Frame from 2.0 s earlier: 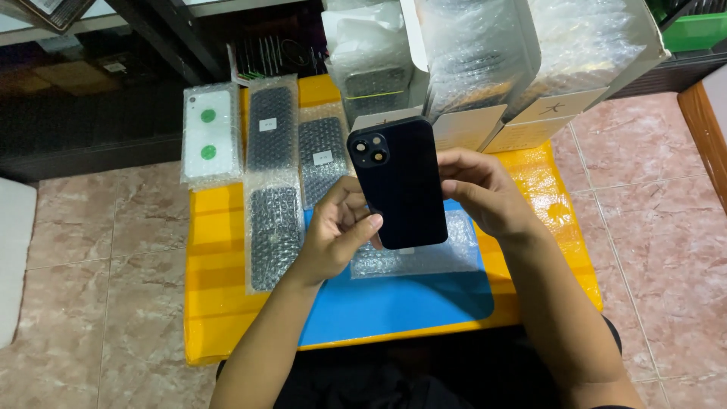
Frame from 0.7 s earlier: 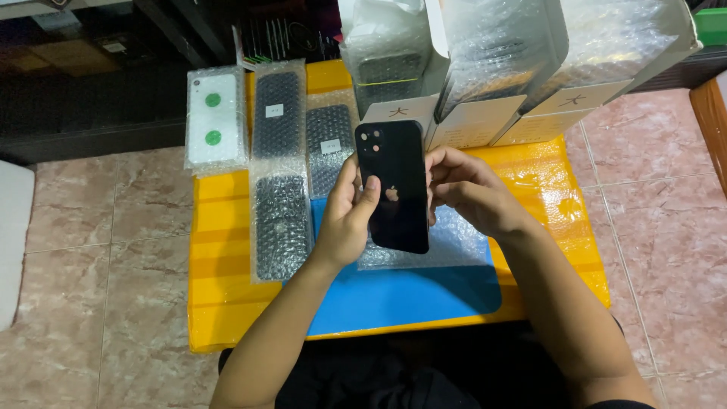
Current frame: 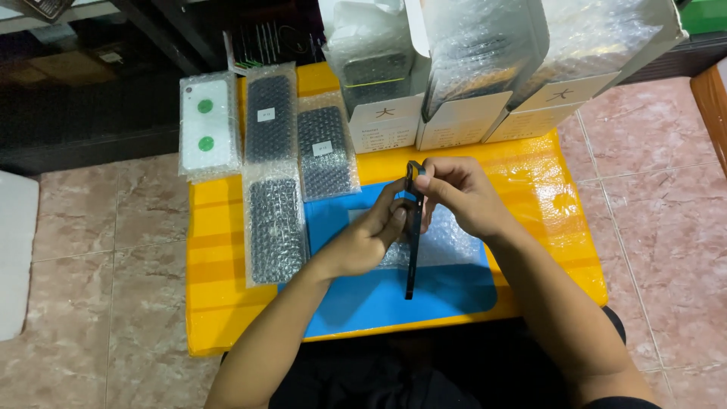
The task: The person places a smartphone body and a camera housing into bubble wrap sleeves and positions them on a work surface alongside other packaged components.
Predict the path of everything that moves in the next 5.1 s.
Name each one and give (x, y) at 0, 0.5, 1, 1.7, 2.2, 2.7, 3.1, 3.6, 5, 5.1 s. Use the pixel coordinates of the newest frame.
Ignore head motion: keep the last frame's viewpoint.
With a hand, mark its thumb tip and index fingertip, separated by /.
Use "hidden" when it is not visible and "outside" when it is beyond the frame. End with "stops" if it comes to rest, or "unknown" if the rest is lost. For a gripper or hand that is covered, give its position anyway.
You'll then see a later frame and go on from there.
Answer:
dark blue iPhone back housing: (413, 227) (389, 207) (382, 199) (384, 202) (379, 205) (370, 206) (386, 205) (369, 200) (361, 212) (365, 214)
left hand: (402, 210)/(419, 175) (379, 191)/(373, 149) (372, 189)/(366, 143) (376, 188)/(374, 137) (362, 175)/(377, 162) (350, 167)/(380, 182) (369, 171)/(384, 240) (354, 166)/(378, 226) (388, 226)/(330, 141) (396, 233)/(362, 152)
right hand: (413, 181)/(418, 199) (391, 235)/(390, 173) (393, 254)/(382, 163) (394, 234)/(378, 173) (383, 260)/(368, 178) (381, 244)/(369, 179) (390, 202)/(376, 193) (377, 243)/(369, 183) (385, 235)/(357, 200) (383, 267)/(345, 213)

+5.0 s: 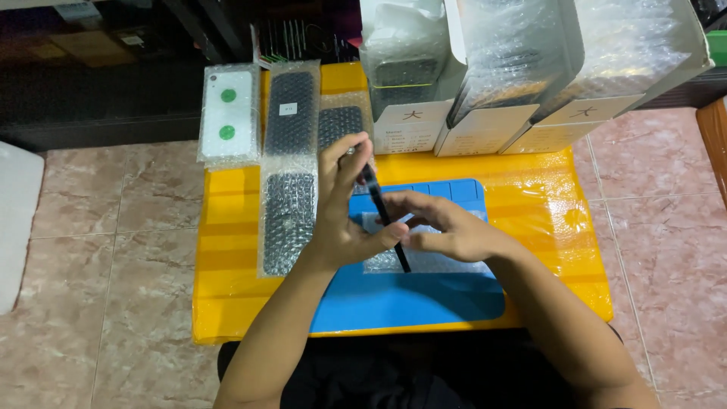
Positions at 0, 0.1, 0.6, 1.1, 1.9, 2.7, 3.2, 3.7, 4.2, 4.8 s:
dark blue iPhone back housing: (383, 211) (388, 213) (400, 219) (400, 229) (399, 185) (403, 161) (403, 160) (405, 159) (402, 162) (401, 165)
left hand: (411, 227)/(363, 139) (418, 234)/(393, 152) (426, 254)/(432, 224) (414, 229)/(420, 228) (365, 170)/(368, 149) (400, 185)/(395, 144) (396, 193)/(394, 143) (393, 187)/(392, 132) (386, 182)/(394, 142) (383, 184)/(396, 155)
right hand: (404, 236)/(376, 200) (401, 268)/(365, 212) (390, 244)/(379, 186) (388, 215)/(387, 181) (415, 209)/(396, 180) (412, 191)/(409, 181) (412, 192)/(409, 178) (412, 193)/(411, 179) (410, 192)/(410, 184) (409, 193)/(409, 191)

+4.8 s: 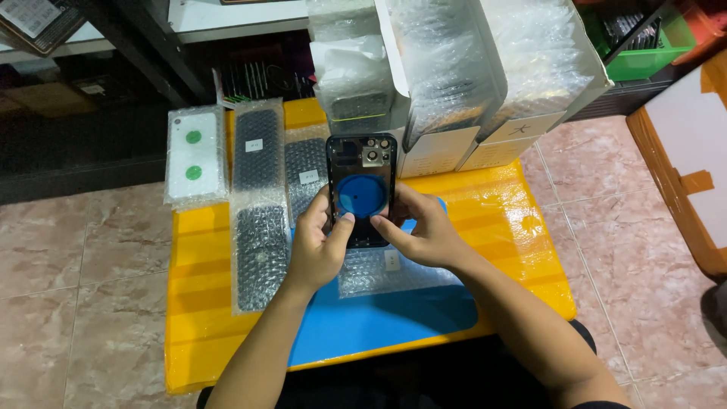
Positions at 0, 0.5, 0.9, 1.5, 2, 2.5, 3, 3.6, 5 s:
dark blue iPhone back housing: (362, 191) (358, 195) (356, 201) (358, 206) (349, 203) (351, 217) (341, 222) (332, 230) (330, 220)
left hand: (348, 210)/(357, 182) (346, 214)/(355, 202) (358, 205)/(360, 179) (360, 210)/(349, 207) (369, 225)/(331, 161) (361, 221)/(343, 177) (336, 219)/(359, 181) (333, 263)/(342, 174) (267, 205)/(353, 175)
right hand: (372, 217)/(373, 215) (369, 224)/(371, 220) (370, 226)/(361, 209) (367, 228)/(361, 219) (362, 239)/(356, 185) (357, 261)/(355, 191) (357, 258)/(360, 186) (350, 306)/(345, 195) (353, 258)/(372, 181)

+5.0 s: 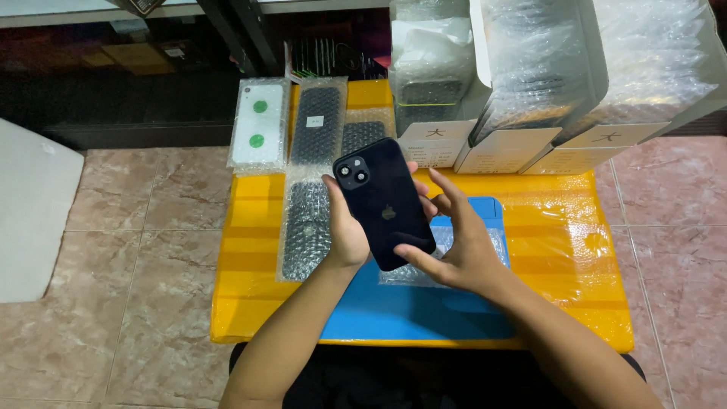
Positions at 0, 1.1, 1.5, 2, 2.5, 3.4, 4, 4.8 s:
dark blue iPhone back housing: (385, 204) (418, 229) (428, 237) (433, 240) (431, 239) (433, 249) (401, 214) (399, 207)
left hand: (327, 181)/(415, 163) (384, 186)/(433, 185) (394, 196)/(452, 202) (403, 192)/(454, 223) (403, 198)/(459, 212) (405, 208)/(461, 216) (357, 182)/(405, 176) (357, 174)/(390, 161)
right hand: (400, 247)/(434, 171) (434, 209)/(450, 218) (430, 223)/(448, 176) (433, 214)/(457, 193) (448, 205)/(454, 190) (456, 215)/(448, 210) (417, 232)/(431, 168) (391, 268)/(422, 164)

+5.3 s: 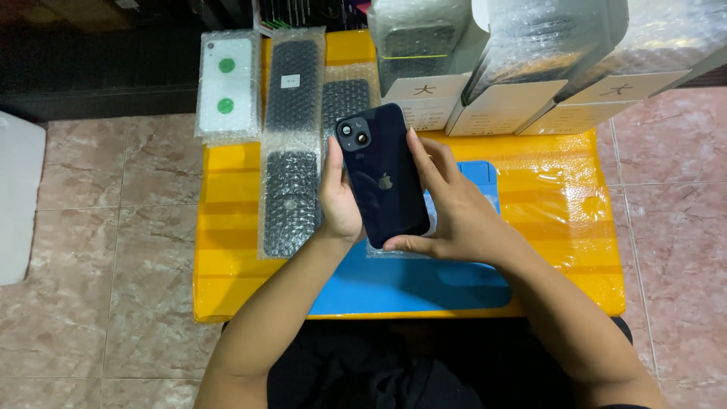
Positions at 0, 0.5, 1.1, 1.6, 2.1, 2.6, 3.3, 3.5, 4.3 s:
dark blue iPhone back housing: (383, 176) (405, 188) (408, 219) (427, 202) (413, 194) (415, 182) (423, 203) (421, 206) (406, 224)
left hand: (329, 140)/(367, 119) (373, 162)/(430, 150) (422, 203)/(424, 166) (413, 177)/(404, 151) (399, 168)/(400, 130) (405, 177)/(391, 128) (435, 230)/(414, 120) (430, 212)/(418, 128) (413, 174)/(418, 142)
right hand: (384, 247)/(408, 127) (395, 222)/(421, 123) (402, 231)/(420, 131) (451, 192)/(438, 125) (427, 175)/(424, 124) (426, 182)/(420, 145) (417, 201)/(400, 139) (415, 195)/(400, 145) (413, 201)/(397, 150)

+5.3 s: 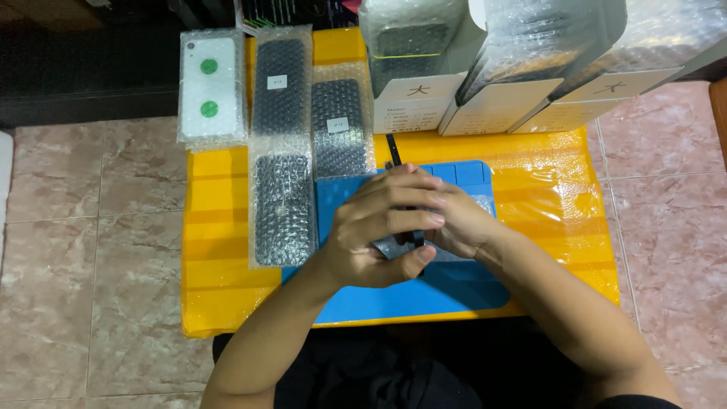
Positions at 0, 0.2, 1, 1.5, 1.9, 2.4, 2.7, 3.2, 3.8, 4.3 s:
dark blue iPhone back housing: (409, 207) (402, 205) (401, 203) (425, 193) (458, 187) (509, 163) (541, 135) (590, 122) (541, 130) (445, 153)
clear bubble wrap sleeve: (432, 245) (432, 245) (432, 245) (432, 245) (432, 245) (432, 245) (442, 233) (444, 207) (456, 201) (448, 187)
left hand: (435, 245)/(440, 223) (418, 214)/(430, 191) (431, 228)/(430, 187) (457, 272)/(460, 271) (426, 196)/(428, 182) (452, 254)/(439, 191) (442, 266)/(449, 191) (430, 231)/(427, 153) (445, 237)/(425, 138) (439, 216)/(397, 123)
right hand: (401, 177)/(372, 180) (397, 189)/(377, 181) (393, 180)/(379, 172) (429, 150)/(412, 137) (470, 157)/(454, 95) (547, 137)/(529, 66) (594, 112)/(592, 49) (651, 107)/(681, 58) (597, 123)/(645, 85) (489, 158)/(501, 106)

